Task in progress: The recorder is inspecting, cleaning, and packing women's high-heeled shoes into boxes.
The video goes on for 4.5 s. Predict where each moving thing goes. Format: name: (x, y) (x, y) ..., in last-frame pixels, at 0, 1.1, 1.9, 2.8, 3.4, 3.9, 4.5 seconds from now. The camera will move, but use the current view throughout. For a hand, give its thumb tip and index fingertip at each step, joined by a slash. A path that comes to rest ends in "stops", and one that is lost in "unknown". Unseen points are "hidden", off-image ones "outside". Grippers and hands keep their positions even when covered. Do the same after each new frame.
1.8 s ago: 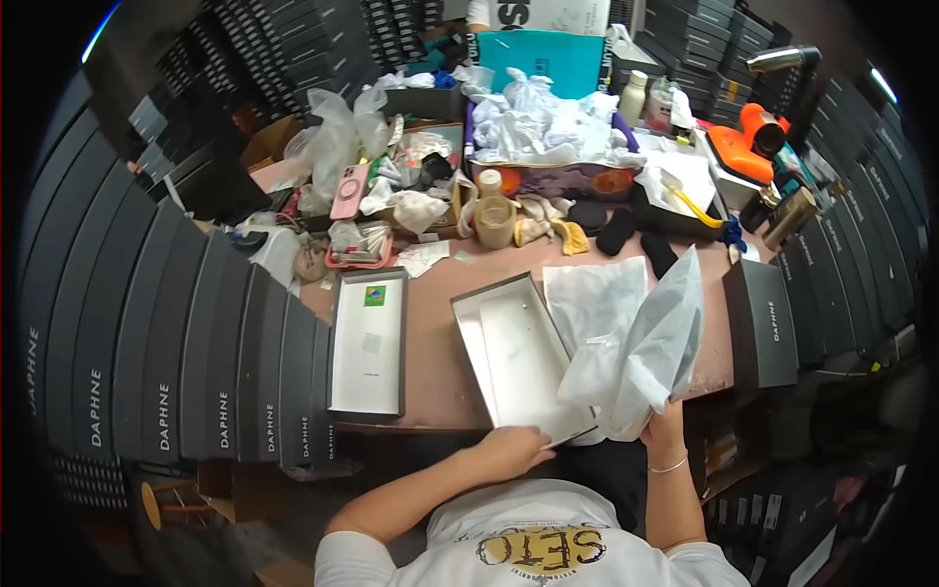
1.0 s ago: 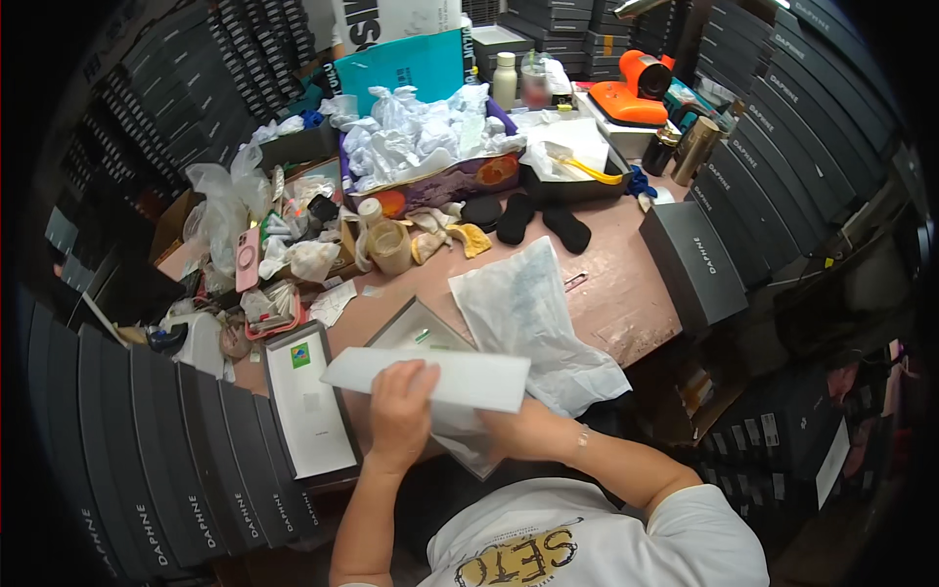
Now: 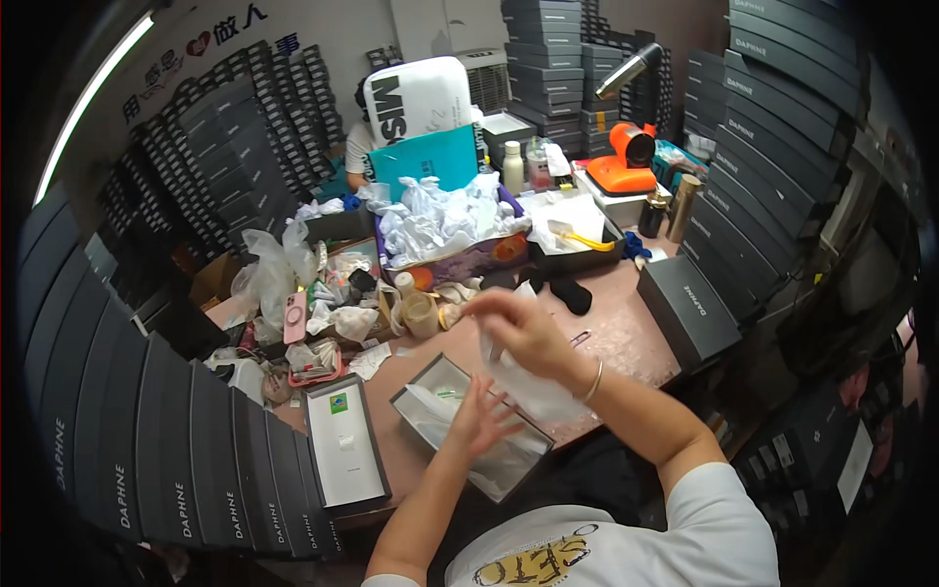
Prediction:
gray shoebox base with white interior: (469, 426) (459, 429) (482, 447) hidden hidden hidden hidden
gray shoebox lid with white logo: (345, 443) (345, 443) (390, 405) (527, 385) hidden hidden (705, 276)
shoe wrapped in a white bag: (528, 367) (461, 423) hidden hidden hidden hidden hidden
left hand: (482, 382)/(493, 383) (442, 466)/(417, 447) (379, 494)/(378, 470) (532, 463)/(501, 425) outside outside (277, 451)/(314, 394)
right hand: (487, 328)/(468, 320) (512, 447)/(489, 431) (469, 396)/(462, 382) (601, 390)/(582, 378) (300, 383)/(243, 356) unknown

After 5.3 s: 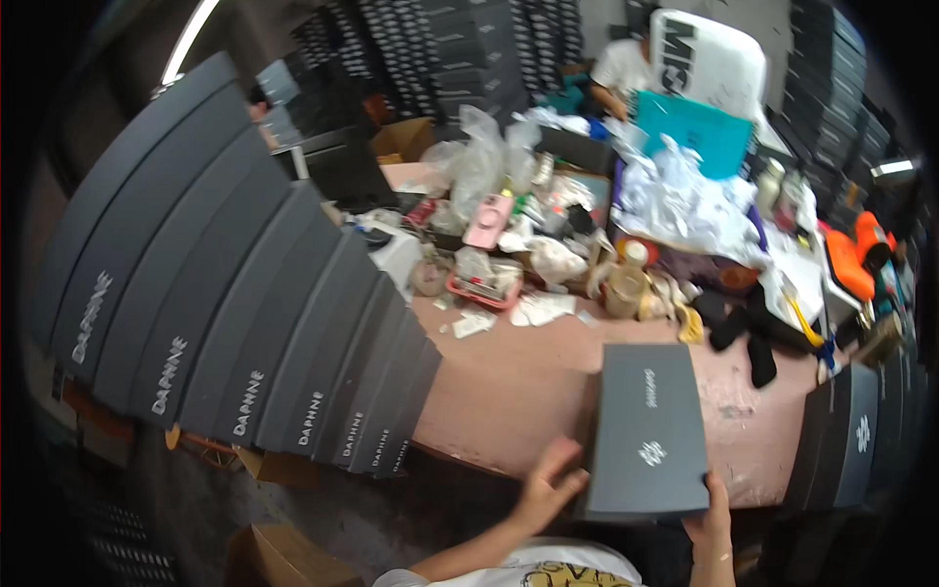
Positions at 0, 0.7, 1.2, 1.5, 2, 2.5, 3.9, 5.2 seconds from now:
gray shoebox base with white interior: (591, 455) (635, 444) stops
gray shoebox lid with white logo: (650, 429) (560, 383) stops
white fabric shoe bag: hidden (632, 404) (676, 424) (602, 428) (630, 445) (551, 439) (511, 386) (511, 386)
black pointed high-heeled shoe: hidden hidden (677, 417) (610, 435) (647, 450) (563, 434) (640, 469) (545, 441)
crumpled white paper wad: hidden hidden hidden hidden hidden hidden (644, 462) (659, 406)
left hand: (582, 475)/(574, 446) (636, 459)/(640, 434) (598, 458)/(600, 427) (556, 433)/(575, 394) (569, 434)/(577, 404) (492, 399)/(516, 387) (546, 424)/(556, 406) (506, 457)/(553, 442)
right hand: (712, 467)/(688, 459) (645, 429)/(655, 404) (711, 416)/(698, 398) (654, 417)/(631, 423) (552, 464)/(558, 452) (546, 543)/(561, 536) (677, 458)/(688, 432) (518, 460)/(545, 445)

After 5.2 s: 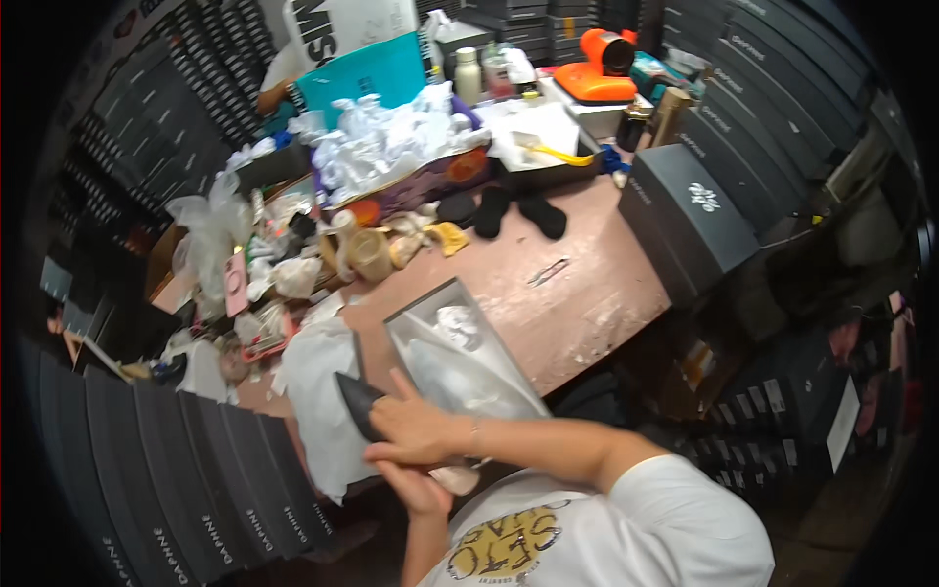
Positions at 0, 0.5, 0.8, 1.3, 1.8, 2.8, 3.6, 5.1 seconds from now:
black pointed high-heeled shoe: (384, 423) (369, 451) (416, 452) (400, 443) (403, 454) (425, 468) (415, 450) (310, 423)
crumpled white paper wad: (458, 327) (458, 327) (458, 327) (458, 327) (458, 327) (451, 316) (402, 448) hidden
white fabric shoe bag: (458, 384) (458, 384) (458, 384) (458, 384) (458, 384) (458, 384) (458, 384) (366, 422)
black pointed high-heeled shoe: (458, 384) (458, 384) (458, 384) (458, 384) (458, 384) (458, 384) (458, 384) (382, 418)
left hand: (363, 458)/(398, 417) (325, 424)/(316, 406) (369, 412)/(357, 384) (346, 411)/(345, 390) (351, 419)/(354, 394) (401, 472)/(410, 436) (429, 474)/(406, 438) (326, 446)/(337, 410)
right hand: (368, 456)/(390, 426) (364, 487)/(385, 458) (441, 487)/(421, 468) (363, 450)/(376, 421) (398, 491)/(413, 455) (453, 324)/(448, 319) (425, 464)/(417, 445) (400, 489)/(381, 482)

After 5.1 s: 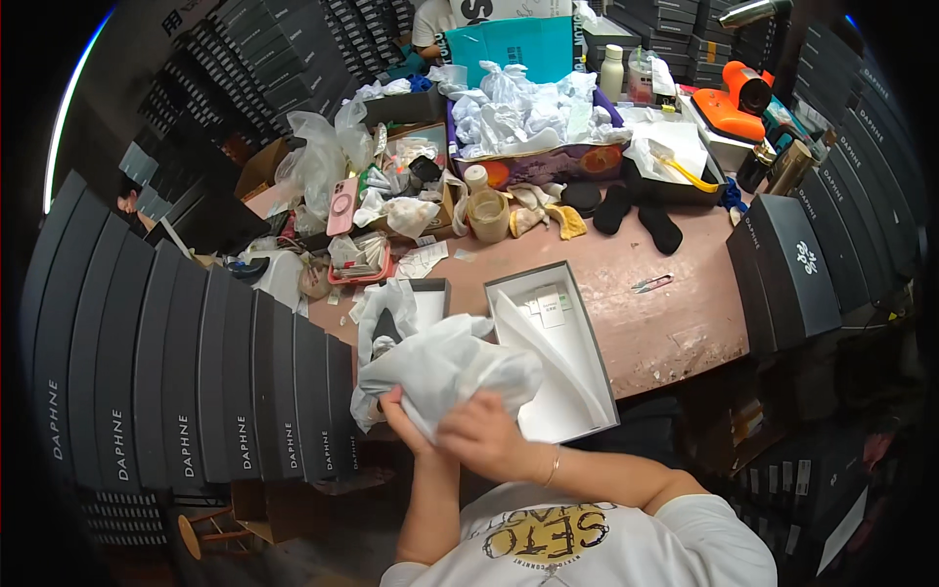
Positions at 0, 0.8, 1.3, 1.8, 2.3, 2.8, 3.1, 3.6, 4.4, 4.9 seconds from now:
white fabric shoe bag: (448, 374) (486, 338) (492, 355) (467, 404) (530, 341) (538, 378) stops
black pointed high-heeled shoe: (462, 374) (485, 328) (497, 319) (556, 360) (615, 266) (517, 371) (498, 370) (496, 366) (488, 427) (499, 446)
crumpled white paper wad: hidden hidden hidden hidden (625, 269) (517, 367) (562, 307) (550, 338) stops
left hand: (394, 387)/(416, 355) (490, 429)/(476, 368) (454, 386)/(468, 364) (381, 397)/(403, 376) (563, 411)/(558, 387) (499, 387)/(506, 354) (473, 378)/(508, 370) (461, 392)/(490, 363) (469, 386)/(452, 351) (463, 394)/(469, 373)
right hand: (456, 448)/(442, 436) (509, 409)/(498, 384) (478, 450)/(471, 439) (559, 376)/(567, 351) (660, 279)/(659, 277) (525, 391)/(511, 358) (560, 340)/(558, 307) (486, 406)/(491, 368) (484, 477)/(498, 450) (548, 481)/(527, 453)

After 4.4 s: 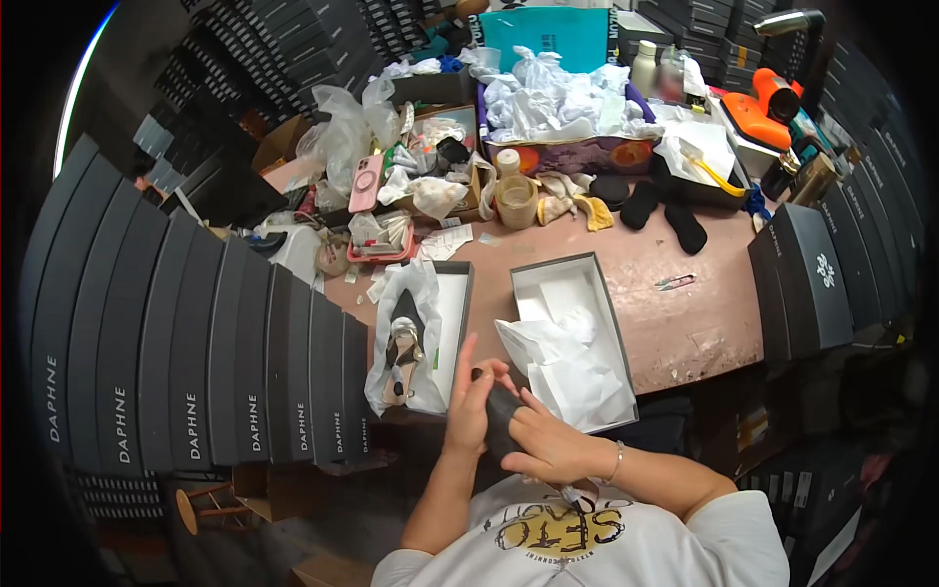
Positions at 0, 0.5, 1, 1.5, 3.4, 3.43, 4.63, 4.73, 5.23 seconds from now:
black pointed high-heeled shoe: (506, 414) (517, 434) (511, 421) (505, 438) (558, 386) (557, 386) (537, 369) (498, 359) (479, 361)
crumpled white paper wad: (577, 324) (577, 324) (577, 324) (577, 324) (588, 267) (593, 260) (536, 354) (482, 333) hidden
left hand: (490, 372)/(473, 334) (484, 379)/(489, 358) (478, 372)/(496, 367) (475, 400)/(484, 380) (558, 400)/(553, 369) (557, 402)/(551, 369) (531, 379)/(530, 359) (492, 355)/(514, 349) (474, 351)/(504, 334)
right hand: (501, 466)/(514, 438) (567, 472)/(547, 442) (510, 422)/(519, 413) (504, 437)/(507, 421) (591, 285)/(595, 255) (588, 298)/(591, 266) (544, 363)/(540, 295) (557, 357)/(559, 280) (504, 440)/(496, 421)

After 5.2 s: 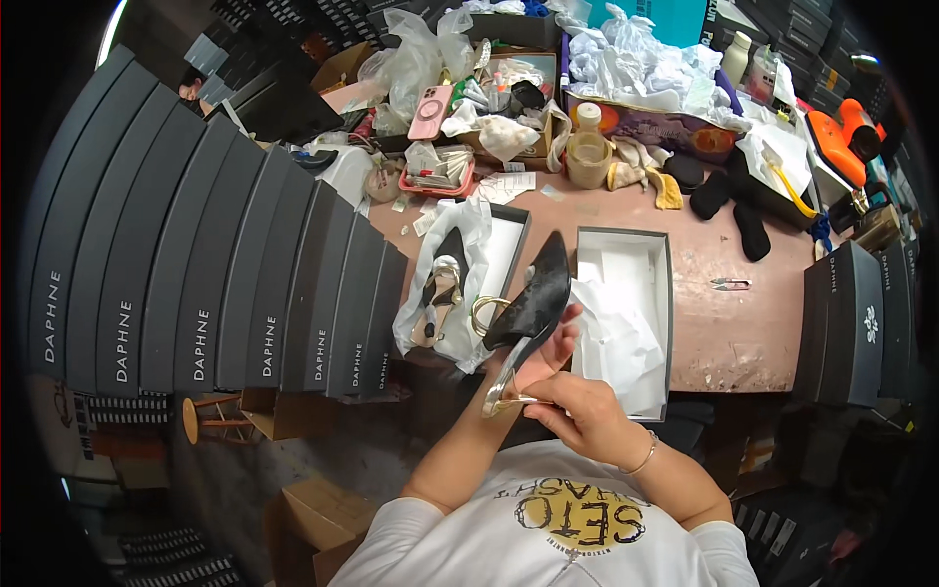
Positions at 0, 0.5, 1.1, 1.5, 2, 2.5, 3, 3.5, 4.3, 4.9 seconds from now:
black pointed high-heeled shoe: (525, 320) (537, 352) (596, 300) (582, 316) (555, 356) (533, 382) (524, 401) (563, 345) (573, 379) (609, 393)
black oblong sponge: (751, 232) (751, 232) (743, 221) (687, 160) (660, 251) (562, 295) (617, 247) (600, 352) (599, 343) (707, 287)
left hand: (521, 308)/(555, 297) (544, 362)/(497, 300) (603, 298)/(598, 260) (583, 324)/(584, 276) (552, 377)/(562, 334) (522, 336)/(535, 322) (508, 338)/(545, 341) (555, 359)/(537, 297) (565, 427)/(565, 351) (563, 438)/(607, 410)
right hand: (535, 411)/(532, 389) (546, 418)/(540, 396) (735, 236)/(746, 218) (691, 193)/(689, 163) (641, 302)/(622, 274) (610, 312)/(590, 286) (633, 277)/(621, 247) (570, 404)/(590, 333) (630, 359)/(619, 339) (672, 390)/(648, 338)

